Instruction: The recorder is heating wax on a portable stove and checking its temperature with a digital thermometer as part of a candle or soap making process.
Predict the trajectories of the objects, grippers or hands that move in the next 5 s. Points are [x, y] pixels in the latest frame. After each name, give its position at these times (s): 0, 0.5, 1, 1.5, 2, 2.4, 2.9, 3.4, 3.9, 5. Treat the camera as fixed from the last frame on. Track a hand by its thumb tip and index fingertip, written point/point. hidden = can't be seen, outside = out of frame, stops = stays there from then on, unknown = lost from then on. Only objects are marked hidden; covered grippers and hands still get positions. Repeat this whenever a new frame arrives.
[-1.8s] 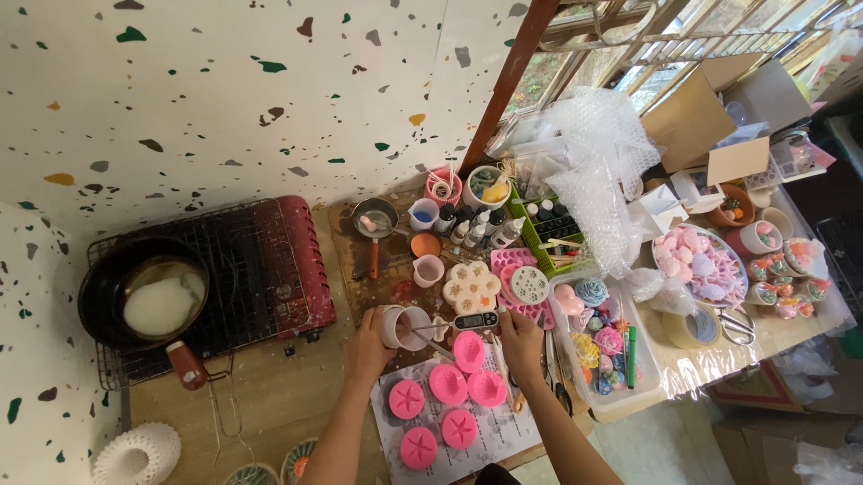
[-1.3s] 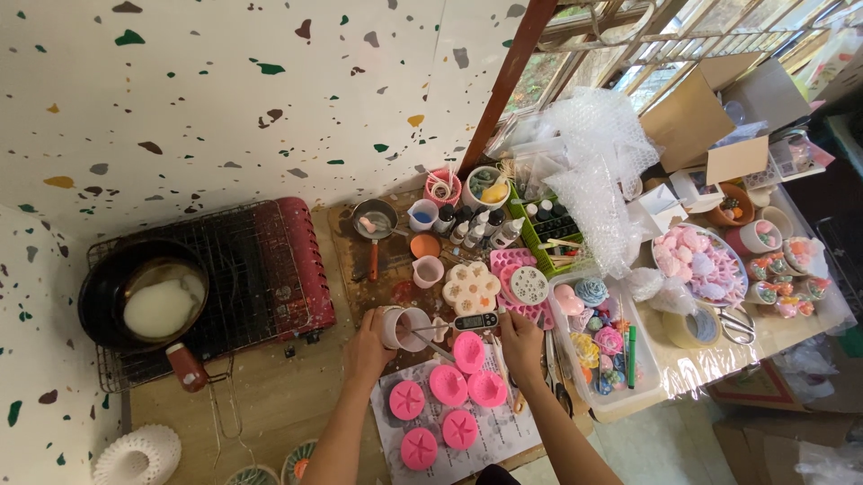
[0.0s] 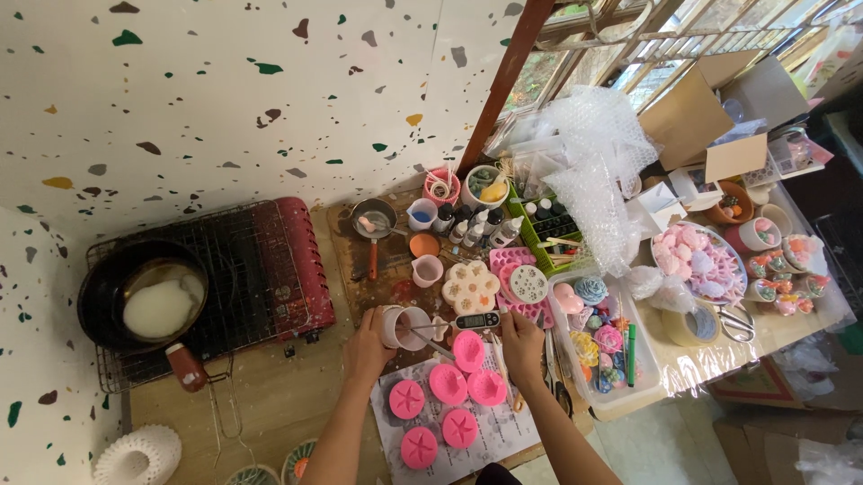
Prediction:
left hand: [393, 353]/[379, 307] [393, 354]/[378, 307] [394, 352]/[379, 308] [393, 353]/[377, 308] [391, 352]/[377, 307] [392, 352]/[377, 308] [391, 352]/[376, 309] [392, 353]/[377, 309] [391, 353]/[376, 309] [358, 372]/[357, 369]
right hand: [505, 312]/[501, 321] [505, 312]/[501, 323] [504, 312]/[500, 325] [504, 311]/[499, 323] [504, 310]/[500, 326] [504, 312]/[500, 325] [504, 312]/[500, 326] [504, 312]/[499, 326] [506, 313]/[503, 327] [523, 318]/[514, 330]

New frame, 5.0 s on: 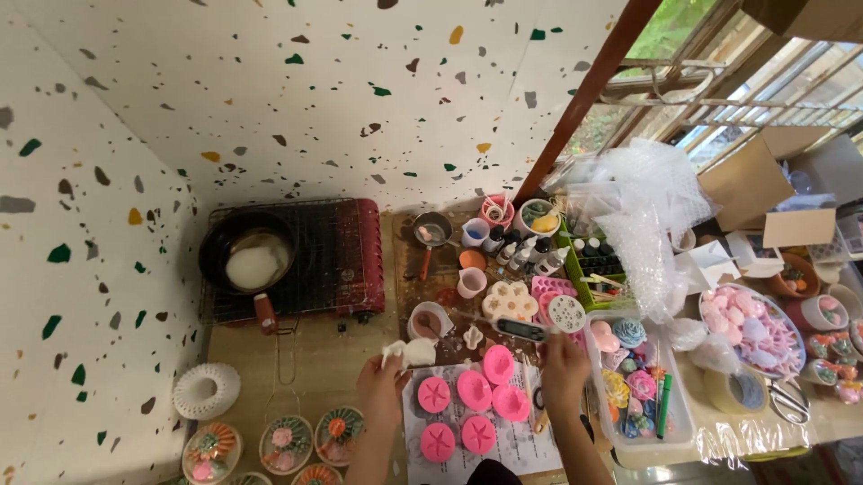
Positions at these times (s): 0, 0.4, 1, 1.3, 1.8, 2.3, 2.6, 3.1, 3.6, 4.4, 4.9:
digital probe thermometer: [512, 327] [523, 358] [522, 360] [518, 371] [517, 376] [515, 382] [517, 385] [539, 390] [535, 386] [534, 409] [539, 419]
crumpled white tissue: [410, 353] [437, 315] [445, 299] [439, 302] [432, 306] [428, 304] [407, 294] [394, 302] [468, 326] [441, 320] [426, 314]
left hand: [395, 356]/[394, 355] [422, 323]/[424, 323] [436, 315]/[435, 304] [438, 316]/[433, 299] [432, 320]/[425, 300] [426, 318]/[419, 301] [404, 310]/[398, 292] [391, 317]/[376, 298] [454, 347]/[451, 322] [439, 331]/[430, 304] [423, 324]/[412, 297]
right hand: [551, 335]/[541, 346] [565, 377]/[552, 379] [565, 387]/[549, 391] [565, 398]/[545, 400] [523, 411]/[534, 372] [526, 410]/[535, 379] [528, 415]/[538, 384] [550, 421]/[561, 388] [544, 416]/[558, 385] [548, 441]/[558, 410] [550, 450]/[561, 417]

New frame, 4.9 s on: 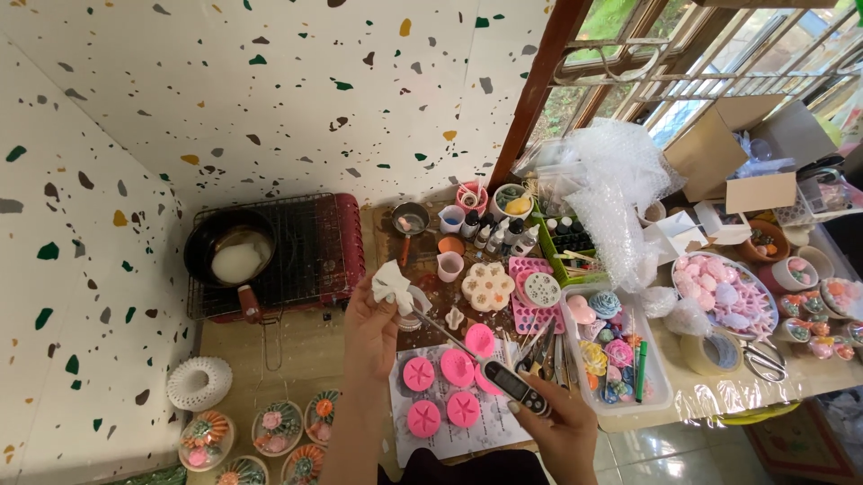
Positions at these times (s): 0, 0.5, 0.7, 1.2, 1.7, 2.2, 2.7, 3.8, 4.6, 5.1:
digital probe thermometer: [504, 379] [528, 393] [535, 392] [512, 391] [520, 369] [516, 349] [510, 343] [509, 337] [532, 308] [606, 201]
crumpled white tissue: [392, 287] [349, 279] [376, 283] [418, 298] [370, 311] [366, 337] [345, 348] [324, 368] [323, 362] hidden
left hand: [388, 295]/[379, 272] [352, 291]/[345, 268] [375, 299]/[364, 275] [413, 309]/[411, 282] [357, 314]/[351, 291] [360, 340]/[363, 321] [335, 350]/[338, 333] [313, 369]/[317, 354] [312, 362]/[313, 348] unknown
right hand: [514, 406]/[525, 376] [539, 423]/[558, 392] [545, 422]/[562, 391] [524, 422]/[542, 391] [538, 398]/[543, 365] [551, 383]/[538, 343] [542, 369]/[533, 335] [549, 351]/[531, 330] [568, 318]/[554, 303] [612, 201]/[619, 192]

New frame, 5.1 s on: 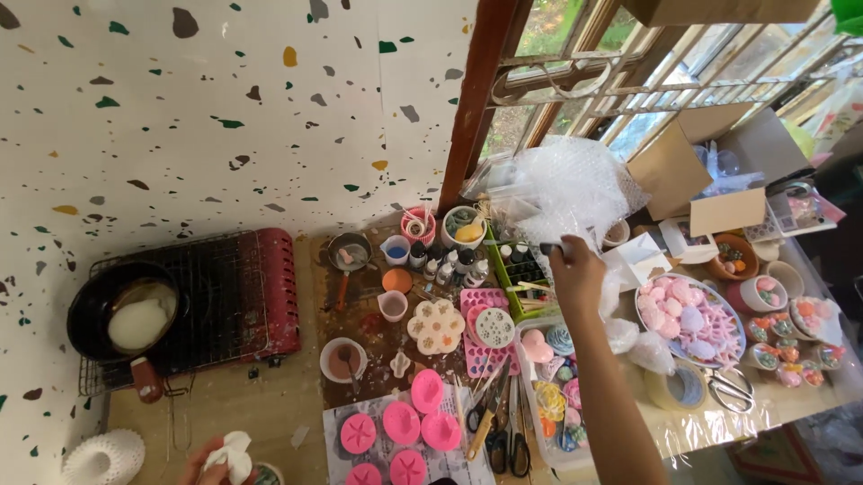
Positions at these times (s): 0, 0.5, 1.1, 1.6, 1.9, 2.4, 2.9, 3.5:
digital probe thermometer: [550, 249] [556, 221] [583, 405] [595, 451] [606, 453] [633, 456] [636, 473] [611, 438]
thin clear probe cover: hidden hidden hidden hidden hidden [480, 374] [474, 383] [467, 405]
right hand: [556, 249]/[563, 239] [572, 219]/[581, 208] [617, 406]/[608, 406] [633, 462]/[624, 454] [641, 468]/[634, 458] [672, 473]/[663, 456] outside/[671, 471] [652, 437]/[635, 427]

